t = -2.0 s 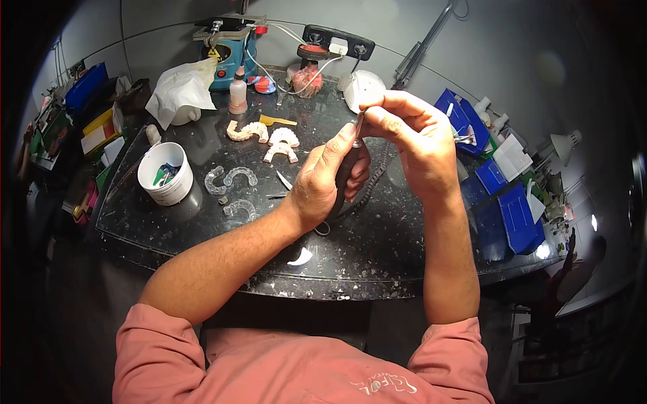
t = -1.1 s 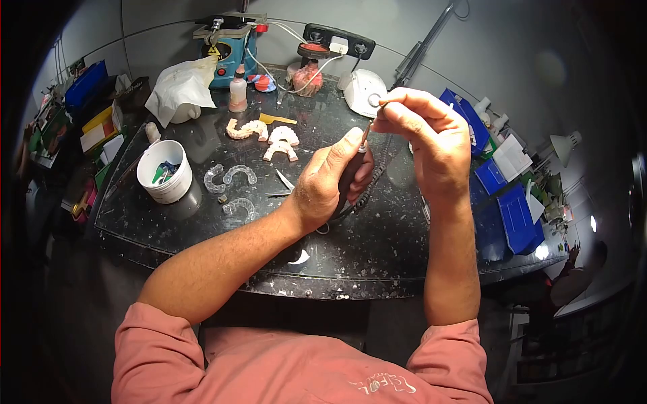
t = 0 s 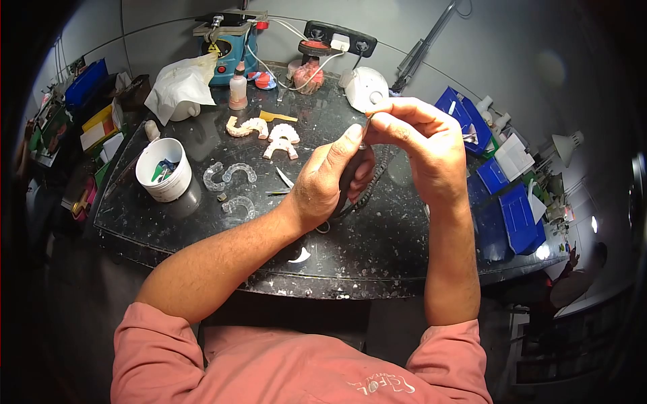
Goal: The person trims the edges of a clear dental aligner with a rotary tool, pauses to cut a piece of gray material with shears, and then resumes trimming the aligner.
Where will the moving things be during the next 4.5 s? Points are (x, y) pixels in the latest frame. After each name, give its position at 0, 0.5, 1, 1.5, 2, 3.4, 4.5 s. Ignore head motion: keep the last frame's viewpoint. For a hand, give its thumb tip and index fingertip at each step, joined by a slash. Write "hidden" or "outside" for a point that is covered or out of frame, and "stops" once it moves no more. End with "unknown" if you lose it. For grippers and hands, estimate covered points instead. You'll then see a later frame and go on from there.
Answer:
gray rotary tool handpiece: (350, 174) (350, 175) (351, 175) (350, 174) (351, 176) (455, 157) (416, 157)
left hand: (350, 125)/(358, 178) (354, 127)/(359, 177) (351, 125)/(360, 175) (351, 126)/(360, 175) (352, 128)/(362, 177) (446, 154)/(468, 122) (360, 143)/(356, 130)
right hand: (382, 121)/(374, 111) (385, 117)/(375, 110) (383, 124)/(375, 110) (382, 124)/(376, 116) (376, 131)/(375, 122) (496, 158)/(436, 100) (399, 127)/(400, 127)

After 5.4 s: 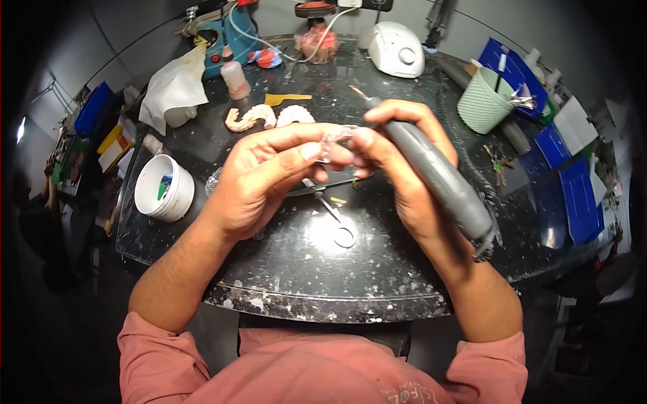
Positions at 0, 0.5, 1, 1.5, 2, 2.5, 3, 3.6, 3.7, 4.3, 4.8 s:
gray rotary tool handpiece: (435, 172) (410, 188) (407, 196) (419, 191) (412, 200) (400, 202) (398, 210) (397, 212) (399, 210) stops
clear dental aligner: (339, 139) (333, 158) (326, 164) (344, 159) (328, 133) (329, 134) (332, 132) (332, 129) stops
left hand: (313, 148)/(339, 131) (313, 156)/(335, 139) (337, 188)/(340, 142) (323, 167)/(353, 160) (299, 137)/(333, 133) (307, 141)/(333, 137) (306, 144)/(333, 137) (303, 143)/(331, 133) stops
right hand: (365, 137)/(370, 116) (351, 159)/(354, 137) (357, 163)/(359, 141) (368, 147)/(372, 127) (363, 173)/(375, 131) (346, 171)/(356, 143) (351, 183)/(354, 146) (348, 189)/(354, 149) (348, 182)/(358, 142) (352, 185)/(360, 148) (352, 180)/(368, 139)

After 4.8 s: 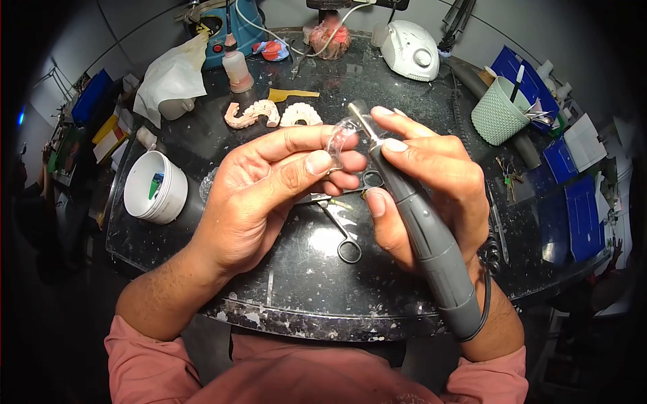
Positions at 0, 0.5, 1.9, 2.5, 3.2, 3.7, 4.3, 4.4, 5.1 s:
gray rotary tool handpiece: (429, 236) (431, 241) (431, 239) (432, 238) (444, 235) (478, 201) (459, 211) (460, 211) (429, 233)
clear dental aligner: (348, 131) (348, 129) (349, 133) (349, 133) (348, 129) (361, 140) (355, 175) (355, 174) (329, 149)
left hand: (318, 155)/(346, 138) (312, 156)/(340, 133) (321, 163)/(348, 137) (318, 155)/(346, 132) (319, 160)/(344, 130) (330, 182)/(348, 142) (329, 173)/(355, 187) (329, 174)/(362, 188) (300, 156)/(352, 142)
right hand: (370, 198)/(397, 154) (370, 207)/(395, 161) (372, 201)/(396, 159) (374, 200)/(392, 157) (372, 213)/(405, 158) (420, 148)/(443, 107) (382, 179)/(404, 137) (385, 176)/(404, 133) (366, 203)/(408, 148)

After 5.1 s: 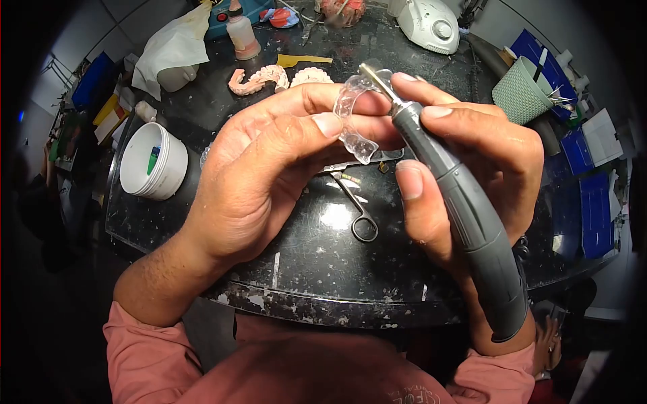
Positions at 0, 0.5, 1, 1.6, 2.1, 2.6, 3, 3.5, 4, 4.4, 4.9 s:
gray rotary tool handpiece: (471, 212) (484, 216) (482, 222) (484, 221) (516, 192) (495, 201) (483, 208) (512, 101) (465, 55) (468, 54) (476, 241)
clear dental aligner: (351, 104) (358, 103) (362, 100) (368, 98) (385, 132) (392, 168) (376, 142) (387, 131) (399, 155) (398, 151) (382, 141)
left hand: (315, 110)/(376, 101) (328, 124)/(380, 107) (329, 126)/(377, 107) (336, 133)/(371, 102) (363, 167)/(378, 131) (383, 178)/(398, 133) (362, 176)/(366, 102) (347, 123)/(360, 87) (366, 149)/(379, 125) (361, 148)/(379, 122) (356, 149)/(371, 119)
right hand: (395, 172)/(449, 107) (405, 182)/(457, 119) (411, 191)/(472, 130) (407, 183)/(469, 119) (450, 128)/(486, 73) (412, 149)/(455, 91) (397, 153)/(442, 113) (474, 40)/(474, 37) (440, 35)/(460, 27) (446, 25)/(467, 22) (417, 226)/(470, 166)

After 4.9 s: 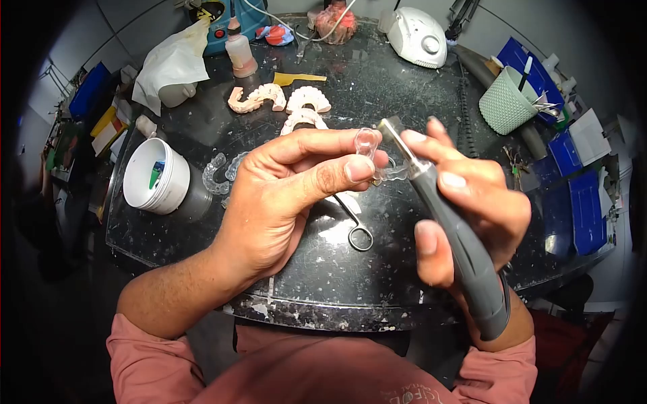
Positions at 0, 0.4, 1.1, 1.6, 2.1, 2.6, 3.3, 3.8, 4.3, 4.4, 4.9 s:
gray rotary tool handpiece: (460, 242) (442, 247) (446, 253) (449, 258) (446, 258) (448, 263) (445, 263) (447, 246) (457, 244) (459, 242) (455, 247)
clear dental aligner: (376, 160) (370, 155) (371, 158) (388, 151) (384, 150) (382, 148) (373, 149) (370, 141) stops
left hand: (354, 167)/(366, 140) (355, 176)/(366, 145) (356, 183)/(365, 151) (354, 190)/(364, 159) (354, 195)/(358, 157) (350, 190)/(355, 153) (346, 194)/(345, 157) (347, 180)/(340, 134) (343, 175)/(338, 129) stops
right hand: (409, 233)/(452, 179) (381, 235)/(422, 189) (386, 256)/(431, 204) (394, 266)/(440, 210) (386, 276)/(434, 212) (389, 274)/(438, 212) (383, 272)/(431, 211) (386, 250)/(428, 183) (394, 245)/(435, 181) (391, 248)/(432, 185) (390, 254)/(433, 184)

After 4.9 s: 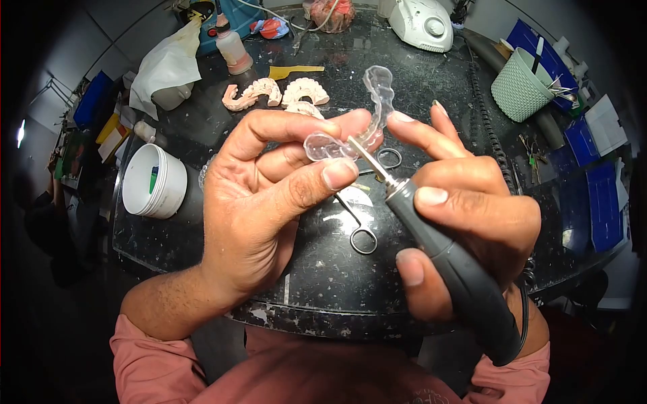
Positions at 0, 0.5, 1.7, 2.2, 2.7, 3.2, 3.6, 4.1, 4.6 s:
gray rotary tool handpiece: (459, 267) (463, 261) (462, 262) (462, 263) (451, 279) (455, 280) (452, 280) (454, 279) (461, 283)
clear dental aligner: (364, 133) (367, 136) (368, 136) (367, 145) (365, 153) (358, 159) (359, 160) (359, 160) (345, 162)
left hand: (329, 177)/(320, 122) (334, 182)/(316, 127) (327, 171)/(325, 123) (345, 180)/(359, 117) (355, 198)/(361, 137) (332, 191)/(345, 143) (337, 190)/(353, 142) (337, 192)/(354, 145) (344, 197)/(351, 127)
right hand: (381, 270)/(433, 187) (381, 266)/(437, 190) (382, 270)/(436, 191) (384, 271)/(437, 193) (384, 288)/(434, 211) (376, 295)/(435, 213) (376, 299)/(428, 215) (382, 299)/(442, 217) (388, 306)/(449, 219)

